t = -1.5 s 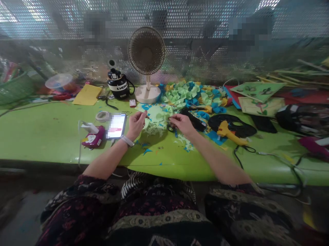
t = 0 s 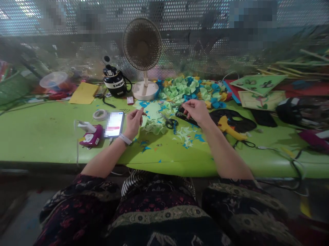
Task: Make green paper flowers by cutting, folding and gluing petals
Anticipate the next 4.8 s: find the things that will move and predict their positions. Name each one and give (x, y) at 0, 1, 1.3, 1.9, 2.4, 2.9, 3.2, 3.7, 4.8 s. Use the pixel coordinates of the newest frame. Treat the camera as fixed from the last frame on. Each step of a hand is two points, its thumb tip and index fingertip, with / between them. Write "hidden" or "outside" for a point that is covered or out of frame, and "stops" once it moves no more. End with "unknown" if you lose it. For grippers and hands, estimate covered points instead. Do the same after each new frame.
black-handled scissors: (169, 122) (169, 122) (169, 122) (171, 122) (171, 121) (170, 117) (163, 120) (159, 121) (159, 121)
small light green paper piece: (143, 113) (143, 112) (143, 110) (142, 107) (141, 107) (140, 106) (141, 106) (145, 108) (147, 110)
short blue pen-like tool: (185, 111) (183, 126) (183, 129) hidden hidden hidden hidden hidden hidden
left hand: (144, 107)/(145, 115) (148, 118)/(141, 116) (148, 112)/(142, 116) (147, 110)/(144, 114) (148, 111)/(145, 115) (148, 110)/(145, 114) (148, 109)/(146, 113) (151, 112)/(148, 116) (152, 114)/(149, 118)
right hand: (181, 104)/(183, 108) (178, 126)/(180, 129) (183, 123)/(184, 124) (175, 127)/(178, 124) (176, 127)/(179, 125) (174, 125)/(177, 123) (163, 125)/(169, 123) (158, 129)/(166, 126) (157, 130)/(165, 127)

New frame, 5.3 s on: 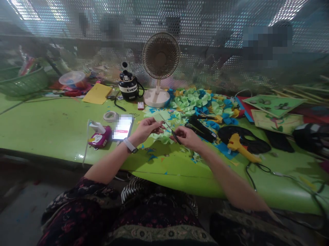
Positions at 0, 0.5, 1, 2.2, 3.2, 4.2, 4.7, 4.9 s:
black-handled scissors: (172, 132) (172, 132) (172, 132) (172, 132) (171, 134) (178, 127) stops
small light green paper piece: (159, 118) (159, 118) (159, 119) (159, 120) (161, 123) (159, 124) (160, 125) (161, 126)
left hand: (163, 123)/(160, 125) (164, 122)/(160, 125) (160, 117)/(155, 122) (162, 119)/(157, 124) (160, 120)/(162, 115) (157, 121)/(160, 117) stops
right hand: (167, 139)/(175, 137) (167, 139)/(176, 137) (168, 139)/(176, 137) (167, 138)/(175, 137) (167, 138)/(175, 138) (174, 130)/(178, 133) (182, 129)/(182, 130) (175, 130)/(175, 130)

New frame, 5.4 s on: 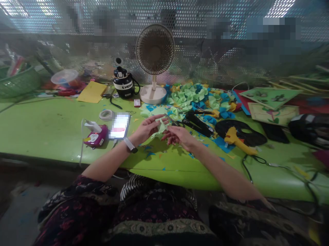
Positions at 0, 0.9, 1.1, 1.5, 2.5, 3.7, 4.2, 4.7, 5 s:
short blue pen-like tool: hidden hidden hidden hidden hidden (178, 118) (177, 124) (175, 126) (178, 123)
left hand: (161, 122)/(164, 116) (163, 128)/(166, 123) (162, 128)/(164, 127) (161, 129)/(166, 129) (162, 122)/(161, 123) (163, 124)/(163, 125) stops
right hand: (165, 127)/(165, 133) (169, 130)/(169, 132) (169, 130)/(170, 132) (171, 128)/(171, 131) (187, 135)/(193, 139) (169, 122)/(170, 122) (173, 123)/(173, 121) (168, 126)/(173, 133) (168, 123)/(171, 128)

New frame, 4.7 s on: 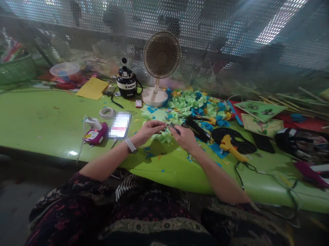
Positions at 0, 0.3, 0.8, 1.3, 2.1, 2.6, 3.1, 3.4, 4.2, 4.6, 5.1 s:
short blue pen-like tool: (176, 130) (179, 127) (182, 125) (181, 126) (174, 129) (176, 131) (174, 129) (174, 129) (175, 131) (174, 129) (175, 132)
right hand: (169, 128)/(173, 136) (170, 126)/(171, 131) (172, 124)/(176, 127) (172, 124)/(176, 127) (170, 125)/(170, 135) (168, 128)/(172, 136) (170, 127)/(169, 136) (169, 128)/(169, 138) (168, 128)/(167, 131) (170, 127)/(168, 131) (169, 128)/(168, 134)

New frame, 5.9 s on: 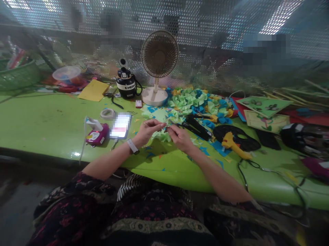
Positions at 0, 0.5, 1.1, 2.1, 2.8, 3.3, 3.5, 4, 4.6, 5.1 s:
small light green paper piece: (167, 126) (165, 125) (165, 125) (164, 125) (164, 125) (164, 125) (164, 125) (163, 125) (161, 121) (161, 120)
left hand: (166, 125)/(161, 127) (164, 123)/(161, 123) (163, 123)/(159, 124) (164, 123)/(161, 123) (163, 123)/(161, 124) (164, 123)/(161, 124) (163, 123)/(162, 123) (164, 122)/(159, 125) (160, 119)/(158, 120) (159, 118)/(157, 119)
right hand: (166, 129)/(165, 134) (168, 128)/(165, 127) (166, 130)/(164, 128) (166, 130)/(165, 129) (165, 131)/(165, 128) (166, 130)/(164, 127) (166, 130)/(164, 128) (164, 132)/(163, 129) (165, 131)/(164, 132) (164, 131)/(162, 135)

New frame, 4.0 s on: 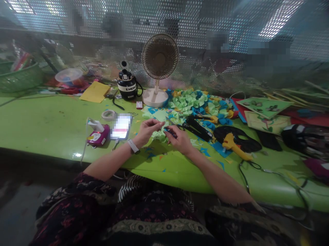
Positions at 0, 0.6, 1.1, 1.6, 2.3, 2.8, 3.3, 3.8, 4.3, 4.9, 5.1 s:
small light green paper piece: (164, 126) (162, 122) (161, 121) (161, 121) (160, 120) (167, 126) stops
short blue pen-like tool: (171, 133) (171, 132) (171, 134) (171, 132) (171, 133) (178, 128) (178, 130) (179, 130) (185, 124) (175, 129) (175, 130)
left hand: (164, 123)/(159, 126) (161, 120)/(158, 121) (160, 119)/(158, 120) (160, 119)/(158, 120) (159, 118)/(157, 119) (165, 125)/(162, 129) (166, 128)/(162, 133) (164, 126)/(164, 131) (167, 129)/(167, 129) (166, 125)/(165, 126) (166, 126)/(165, 126)
right hand: (164, 133)/(164, 130) (166, 132)/(164, 133) (164, 131)/(162, 136) (164, 133)/(164, 134) (164, 133)/(168, 133) (170, 128)/(171, 128) (168, 130)/(169, 129) (169, 128)/(171, 129) (176, 122)/(178, 123) (170, 127)/(171, 132) (169, 128)/(170, 132)

